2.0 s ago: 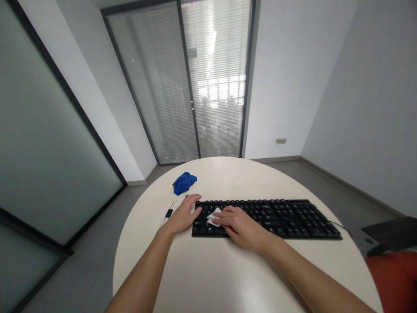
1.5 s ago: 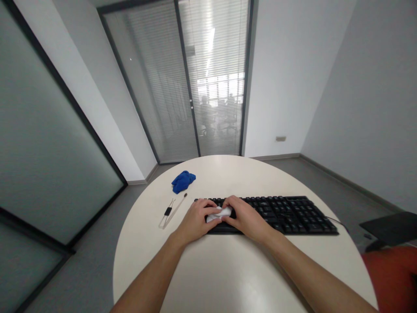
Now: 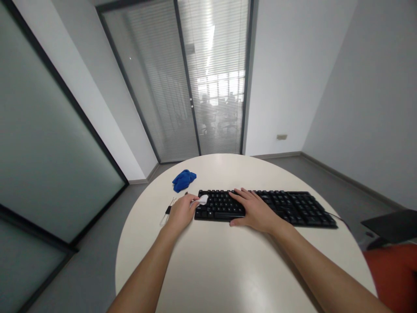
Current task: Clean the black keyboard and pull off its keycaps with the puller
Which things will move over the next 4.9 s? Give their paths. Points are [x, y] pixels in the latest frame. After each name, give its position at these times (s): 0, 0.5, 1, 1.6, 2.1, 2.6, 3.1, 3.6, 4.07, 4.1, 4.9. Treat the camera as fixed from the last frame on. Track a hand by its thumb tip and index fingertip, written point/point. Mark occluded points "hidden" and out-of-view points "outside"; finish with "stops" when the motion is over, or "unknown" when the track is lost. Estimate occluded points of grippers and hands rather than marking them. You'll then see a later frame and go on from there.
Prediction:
white cleaning wipe: [203, 200] [204, 204] [205, 208] [211, 210] [219, 214] [224, 216] [217, 207] [217, 207] [205, 199] [205, 199] [196, 197]
left hand: [197, 202]/[199, 201] [198, 206]/[202, 204] [197, 211]/[202, 208] [205, 212]/[211, 210] [215, 218]/[219, 215] [218, 218]/[223, 216] [212, 209]/[216, 206] [214, 210]/[217, 205] [199, 202]/[205, 199] [200, 202]/[205, 199] [190, 200]/[196, 196]
right hand: [231, 225]/[229, 193] [231, 220]/[232, 190] [237, 219]/[238, 190] [238, 219]/[238, 190] [234, 220]/[235, 191] [232, 222]/[232, 192] [231, 223]/[232, 192] unknown

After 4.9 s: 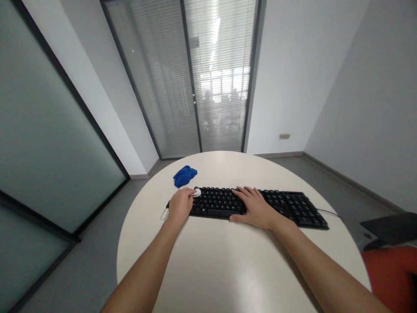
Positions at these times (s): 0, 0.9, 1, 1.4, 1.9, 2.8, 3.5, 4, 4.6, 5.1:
white cleaning wipe: [197, 193] [197, 199] [197, 200] [197, 202] [196, 197] [196, 202] [197, 205] [199, 205] [204, 208] [213, 209]
left hand: [191, 196]/[197, 192] [192, 204]/[196, 200] [192, 204]/[196, 202] [191, 205]/[194, 204] [192, 201]/[196, 197] [192, 207]/[195, 203] [196, 208]/[195, 207] [198, 209]/[199, 205] [204, 210]/[205, 208] [213, 210]/[215, 208]

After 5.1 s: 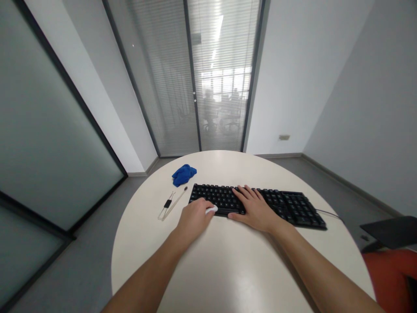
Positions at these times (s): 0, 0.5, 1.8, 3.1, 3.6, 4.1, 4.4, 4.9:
white cleaning wipe: [212, 210] [220, 211] [222, 210] [210, 201] [216, 205] [216, 205] stops
left hand: [213, 210]/[215, 208] [217, 212]/[221, 209] [220, 213]/[222, 209] [209, 204]/[212, 203] [215, 207]/[219, 204] [215, 207]/[220, 203] [216, 207]/[221, 204] [218, 210]/[224, 206]

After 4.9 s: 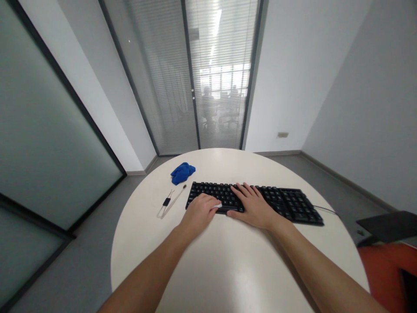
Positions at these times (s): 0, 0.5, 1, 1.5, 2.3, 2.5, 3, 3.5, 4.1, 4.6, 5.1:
white cleaning wipe: [218, 205] [218, 208] [214, 208] [215, 207] [213, 206] [213, 203] [214, 202] [220, 204] [230, 205] [220, 205] [207, 201]
left hand: [217, 208]/[223, 204] [216, 209]/[222, 208] [212, 208]/[217, 207] [213, 208]/[217, 207] [211, 206]/[215, 205] [210, 204]/[214, 202] [213, 204]/[217, 200] [219, 206]/[222, 202] [228, 210]/[233, 206] [217, 207]/[222, 204] [207, 202]/[212, 200]

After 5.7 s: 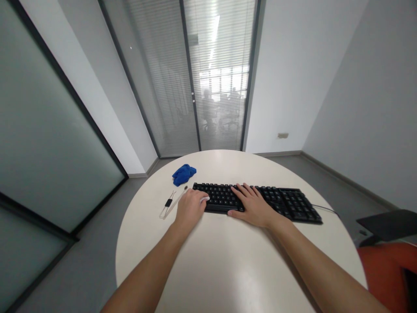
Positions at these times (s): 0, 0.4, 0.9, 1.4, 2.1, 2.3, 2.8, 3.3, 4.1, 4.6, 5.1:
white cleaning wipe: [205, 199] [204, 199] [196, 196] [192, 193] [191, 202] [192, 193] [194, 192] [196, 188] [200, 192] [203, 196] [208, 199]
left hand: [204, 199]/[208, 197] [202, 199]/[207, 197] [196, 197]/[201, 195] [190, 194]/[193, 192] [188, 205]/[193, 203] [190, 197]/[194, 194] [191, 194]/[196, 191] [193, 189]/[197, 187] [199, 192]/[204, 190] [200, 198]/[206, 197] [203, 201]/[209, 199]

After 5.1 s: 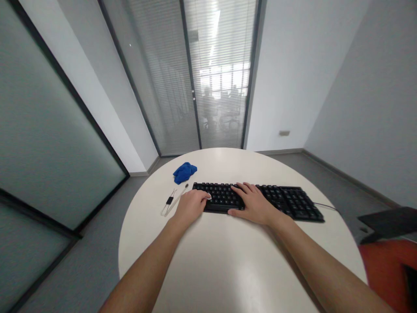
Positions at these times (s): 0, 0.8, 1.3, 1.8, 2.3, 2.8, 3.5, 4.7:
white cleaning wipe: [208, 197] [201, 187] [204, 186] [210, 191] [219, 197] [230, 186] [213, 199] [211, 198]
left hand: [204, 199]/[210, 197] [200, 187]/[203, 185] [204, 189]/[208, 187] [209, 192]/[214, 190] [217, 196]/[221, 195] [210, 193]/[209, 186] [201, 194]/[203, 185] [202, 194]/[203, 185]

